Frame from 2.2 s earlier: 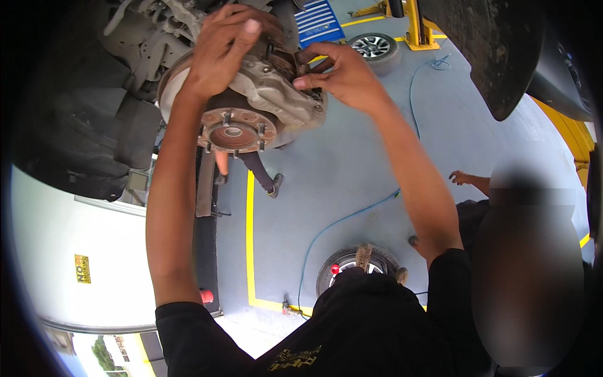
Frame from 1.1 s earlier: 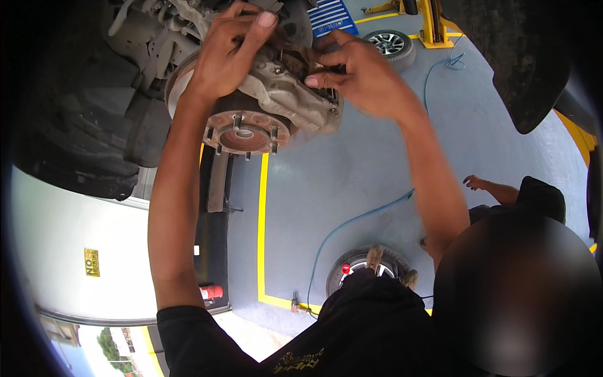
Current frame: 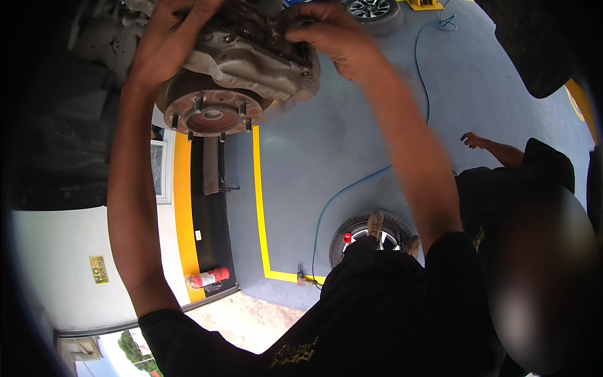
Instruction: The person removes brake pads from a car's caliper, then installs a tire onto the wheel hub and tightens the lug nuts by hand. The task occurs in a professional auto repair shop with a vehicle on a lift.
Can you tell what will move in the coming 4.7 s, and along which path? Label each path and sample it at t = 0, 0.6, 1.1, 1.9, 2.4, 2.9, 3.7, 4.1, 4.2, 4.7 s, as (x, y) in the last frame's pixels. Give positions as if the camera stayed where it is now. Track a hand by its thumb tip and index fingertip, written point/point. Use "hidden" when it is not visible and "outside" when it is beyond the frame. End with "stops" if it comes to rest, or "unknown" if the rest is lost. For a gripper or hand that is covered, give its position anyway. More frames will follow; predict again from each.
small wire retaining clip: hidden hidden hidden hidden hidden hidden hidden (393, 223) (391, 225) (369, 159)
left hand: outside/(211, 18) outside/(227, 23) outside/(232, 24) (304, 192)/(293, 161) (326, 202)/(325, 195) (335, 273)/(333, 271) (328, 256)/(328, 257) (386, 228)/(384, 211) (386, 226)/(382, 211) (364, 161)/(363, 156)
right hand: (280, 38)/(276, 27) (309, 36)/(299, 47) (295, 49)/(302, 46) (390, 184)/(392, 189) (404, 374)/(397, 362) unknown

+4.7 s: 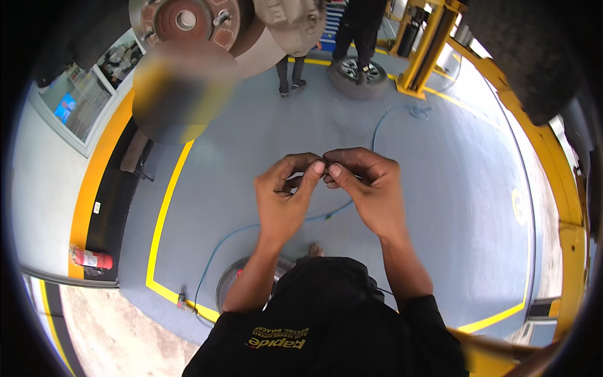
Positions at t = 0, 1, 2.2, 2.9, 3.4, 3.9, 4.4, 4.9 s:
small wire retaining clip: (326, 165) (339, 106) (337, 112) (332, 109) (340, 105) (335, 102) outside outside
left hand: (320, 164)/(318, 161) (336, 105)/(332, 105) (340, 116)/(331, 114) (334, 112)/(328, 112) (329, 108)/(328, 104) (331, 106)/(329, 104) (337, 112)/(335, 110) (339, 116)/(334, 114)
right hand: (332, 166)/(328, 160) (343, 110)/(343, 102) (342, 111)/(337, 105) (334, 110)/(331, 105) (341, 102)/(333, 98) (336, 96)/(332, 95) outside outside

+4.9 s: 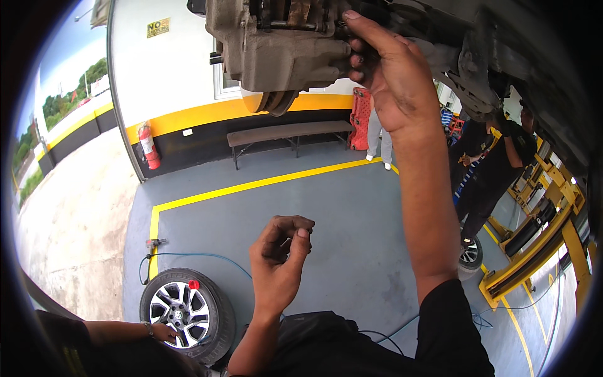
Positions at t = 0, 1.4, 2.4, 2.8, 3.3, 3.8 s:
small wire retaining clip: (308, 230) (322, 224) (312, 157) (329, 154) (351, 37) hidden
left hand: (306, 230)/(308, 225) (321, 225)/(324, 222) (297, 155)/(294, 140) (324, 154)/(317, 139) (355, 31)/(330, 30) outside
right hand: (351, 21)/(346, 27) (345, 20)/(346, 35) (325, 165)/(323, 151) (340, 160)/(339, 146) (365, 45)/(354, 38) outside

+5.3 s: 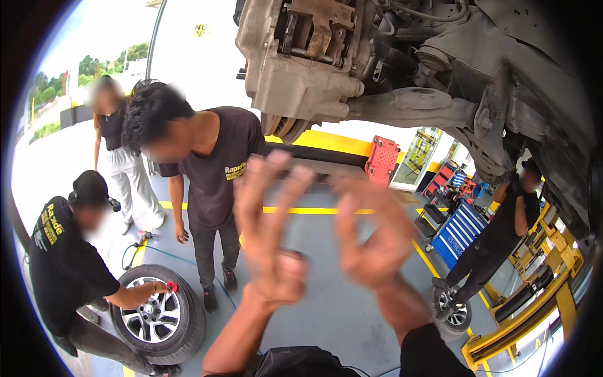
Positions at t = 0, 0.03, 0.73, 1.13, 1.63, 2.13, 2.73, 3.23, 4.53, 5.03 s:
left hand: (309, 239)/(312, 169) (277, 230)/(280, 157) (322, 239)/(325, 221) (361, 145)/(361, 113) (409, 7)/outside (401, 12)/outside (371, 1)/outside (236, 142)/(228, 105) (206, 358)/(211, 360) (196, 300)/(201, 303)
right hand: (365, 190)/(363, 176) (379, 165)/(377, 153) (442, 29)/(442, 26) (469, 52)/(463, 52) (464, 45)/(461, 43) (438, 29)/(435, 28) (434, 26)/(436, 23) (442, 168)/(448, 141) (327, 299)/(332, 300) (303, 241)/(302, 245)

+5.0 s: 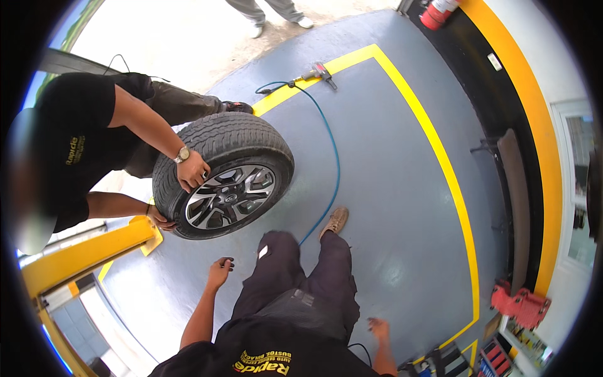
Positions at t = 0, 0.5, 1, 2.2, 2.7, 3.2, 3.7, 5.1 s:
left hand: (228, 259)/(232, 259) (285, 223)/(287, 226) (320, 181)/(322, 182) (470, 164)/(467, 163) (468, 176)/(464, 174) (462, 147)/(459, 147) (466, 121)/(464, 121) (469, 109)/(466, 111)
right hand: (371, 320)/(367, 319) (446, 103)/(442, 101) (407, 34)/(405, 34) (352, 40)/(344, 42) (363, 40)/(353, 42) outside/(352, 4) outside unknown

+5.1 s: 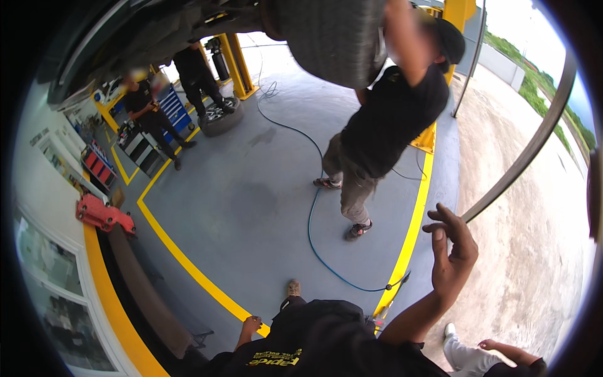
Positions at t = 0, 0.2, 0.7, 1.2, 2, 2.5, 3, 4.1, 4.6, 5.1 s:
bunch of chrome lug nuts: hidden hidden hidden hidden hidden outside hidden outside (380, 41) (402, 80)
single chrome lug nut: hidden hidden hidden hidden hidden hidden hidden hidden (383, 23) (352, 12)
left hand: (260, 317)/(260, 318) (261, 314)/(261, 315) (277, 298)/(275, 301) (330, 224)/(327, 229) (377, 158)/(372, 167) outside (376, 61)/(370, 64) outside (378, 38)/(376, 36) (396, 76)/(395, 75)
right hand: (436, 227)/(439, 208) (469, 225)/(470, 209) (494, 192)/(492, 183) (487, 101)/(485, 98) (450, 44)/(447, 41) outside outside outside (384, 24)/(378, 17) (353, 14)/(349, 10)

